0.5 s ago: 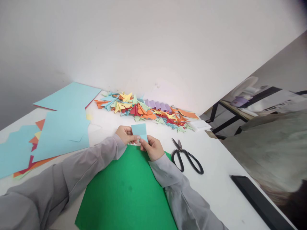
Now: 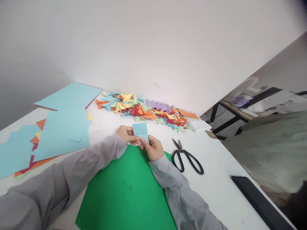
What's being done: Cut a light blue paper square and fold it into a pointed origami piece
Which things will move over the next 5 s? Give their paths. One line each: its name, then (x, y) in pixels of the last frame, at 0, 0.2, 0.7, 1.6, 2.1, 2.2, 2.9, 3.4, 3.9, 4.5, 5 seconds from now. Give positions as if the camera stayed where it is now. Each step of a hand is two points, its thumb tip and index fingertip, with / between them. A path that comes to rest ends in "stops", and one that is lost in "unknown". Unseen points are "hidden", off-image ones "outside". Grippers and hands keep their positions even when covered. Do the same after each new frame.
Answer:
left hand: (144, 141)/(140, 136) (144, 140)/(139, 136) (143, 143)/(140, 135) (144, 140)/(138, 129) (142, 136)/(134, 127) (142, 134)/(133, 127) (137, 129)/(134, 127) (139, 129)/(133, 127) (142, 134)/(135, 128) (144, 135)/(137, 134) (141, 130)/(136, 134)
right hand: (140, 138)/(142, 145) (140, 139)/(140, 144) (140, 140)/(141, 144) (140, 139)/(149, 146) (140, 138)/(148, 148) (140, 138)/(148, 148) (139, 138)/(144, 147) (138, 139)/(146, 148) (138, 139)/(143, 148) (138, 139)/(139, 147) (139, 138)/(140, 146)

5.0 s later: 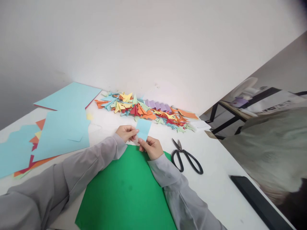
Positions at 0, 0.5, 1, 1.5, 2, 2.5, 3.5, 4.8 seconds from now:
small light blue folded paper: (143, 129) (143, 130) (143, 129) (141, 127) (136, 121) (140, 132) (143, 130) (143, 132)
left hand: (141, 130)/(136, 134) (141, 129)/(134, 134) (143, 134)/(137, 136) (140, 126)/(135, 135) (136, 123)/(136, 129) (137, 130)/(137, 122) (144, 141)/(142, 133) (145, 141)/(140, 135)
right hand: (139, 139)/(139, 146) (137, 140)/(139, 147) (136, 140)/(141, 149) (137, 139)/(140, 148) (140, 136)/(141, 147) (140, 141)/(146, 129) (144, 135)/(149, 131) (143, 136)/(144, 139)

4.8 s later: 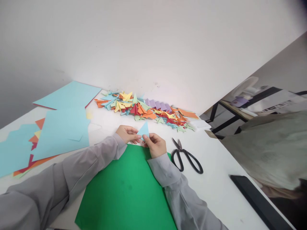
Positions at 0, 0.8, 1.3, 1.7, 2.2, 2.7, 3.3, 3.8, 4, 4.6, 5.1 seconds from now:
small light blue folded paper: (143, 131) (145, 131) (144, 131) (144, 132) (143, 131) (143, 131) (141, 127) (140, 126) (139, 126) (142, 131) (141, 132)
left hand: (145, 140)/(140, 134) (143, 139)/(138, 134) (146, 139)/(140, 135) (146, 138)/(139, 142) (146, 137)/(139, 141) (146, 136)/(139, 140) (143, 131)/(137, 136) (141, 129)/(137, 135) (140, 129)/(135, 134) (145, 139)/(139, 140) (144, 140)/(140, 139)
right hand: (143, 135)/(144, 138) (144, 135)/(145, 137) (143, 135)/(144, 138) (143, 136)/(144, 139) (142, 136)/(142, 142) (141, 135)/(144, 143) (143, 134)/(148, 143) (147, 133)/(149, 140) (153, 131)/(154, 138) (141, 139)/(142, 142) (141, 139)/(143, 143)

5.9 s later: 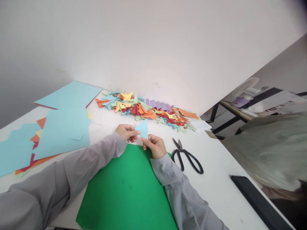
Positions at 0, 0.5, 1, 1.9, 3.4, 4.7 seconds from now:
small light blue folded paper: (142, 130) (143, 131) (142, 131) (141, 133) (145, 133) (144, 139)
left hand: (144, 132)/(135, 134) (142, 127)/(136, 133) (144, 139)/(138, 140) (145, 142)/(141, 143) (143, 137)/(139, 137) (143, 138)/(141, 137)
right hand: (142, 138)/(147, 144) (140, 138)/(146, 146) (142, 138)/(144, 142) (149, 134)/(151, 136) (139, 138)/(142, 145) (152, 130)/(153, 129)

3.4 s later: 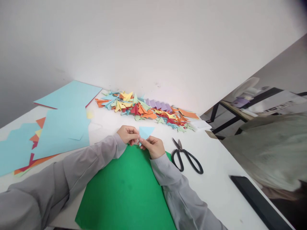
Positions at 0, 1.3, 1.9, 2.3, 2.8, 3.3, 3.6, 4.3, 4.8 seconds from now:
small light blue folded paper: (145, 133) (144, 139) (145, 142) (146, 146) (146, 145) (144, 144) (145, 146) (143, 146) (142, 146)
left hand: (143, 137)/(139, 137) (142, 138)/(140, 137) (143, 141)/(140, 144) (143, 141)/(142, 143) stops
right hand: (139, 138)/(142, 145) (152, 130)/(152, 129) (142, 138)/(144, 137) (143, 136)/(146, 142) (146, 134)/(145, 138) (141, 137)/(144, 141) stops

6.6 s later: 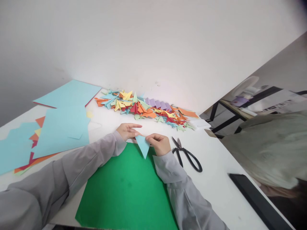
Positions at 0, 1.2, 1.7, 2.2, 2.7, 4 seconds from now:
small light blue folded paper: (143, 145) (140, 140) (138, 140) (136, 143) (135, 141) (145, 143)
left hand: (141, 135)/(142, 127) (143, 133)/(139, 130) (143, 134)/(139, 131) (143, 134)/(139, 131) (138, 126)/(139, 124) (146, 141)/(143, 145)
right hand: (146, 137)/(146, 139) (146, 138)/(144, 136) (146, 140)/(143, 137) (142, 140)/(142, 131) (141, 140)/(141, 130) (145, 135)/(145, 139)

